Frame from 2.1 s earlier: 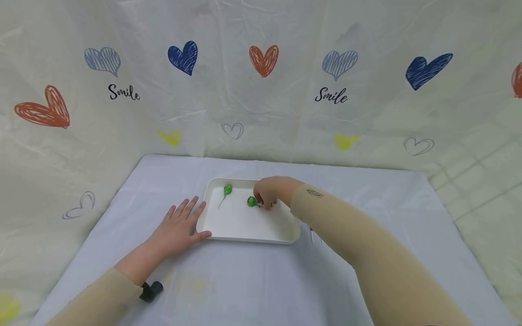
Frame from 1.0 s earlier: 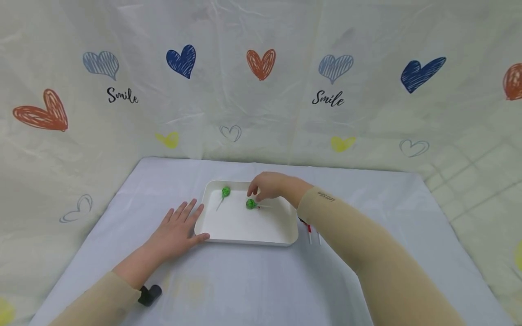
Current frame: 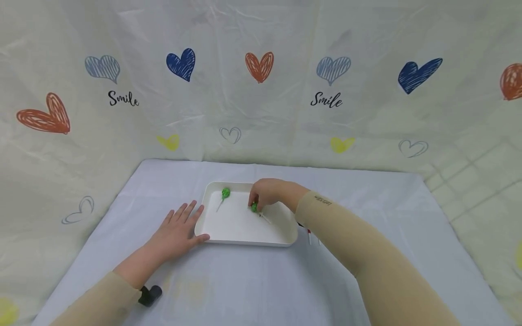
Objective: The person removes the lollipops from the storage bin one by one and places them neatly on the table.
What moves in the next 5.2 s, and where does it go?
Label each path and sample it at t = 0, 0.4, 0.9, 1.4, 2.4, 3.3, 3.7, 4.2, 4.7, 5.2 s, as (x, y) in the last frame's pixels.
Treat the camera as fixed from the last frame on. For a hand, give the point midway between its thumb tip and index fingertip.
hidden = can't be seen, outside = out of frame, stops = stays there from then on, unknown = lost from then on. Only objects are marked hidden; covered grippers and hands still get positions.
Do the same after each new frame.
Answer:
green lollipop: (255, 208) (259, 200) (280, 192) (323, 201) (366, 220) stops
right hand: (261, 210) (264, 201) (286, 193) (329, 201) (372, 221) (370, 215) (366, 207) (332, 197) (282, 191) (248, 194)

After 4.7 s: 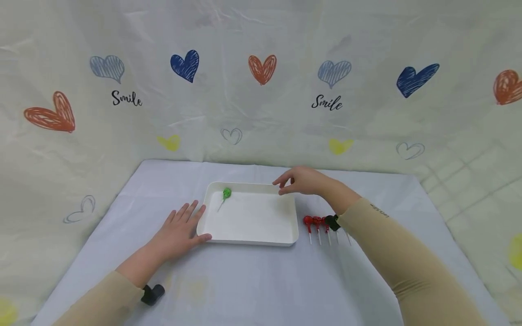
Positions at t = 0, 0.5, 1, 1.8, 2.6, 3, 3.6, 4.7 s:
green lollipop: (227, 194) (227, 194) (226, 194) (229, 197) (239, 208) (240, 207) (241, 210) (267, 194)
right hand: (283, 191) (250, 194) (236, 195) (237, 198) (247, 205) (244, 207) (245, 211) (271, 195)

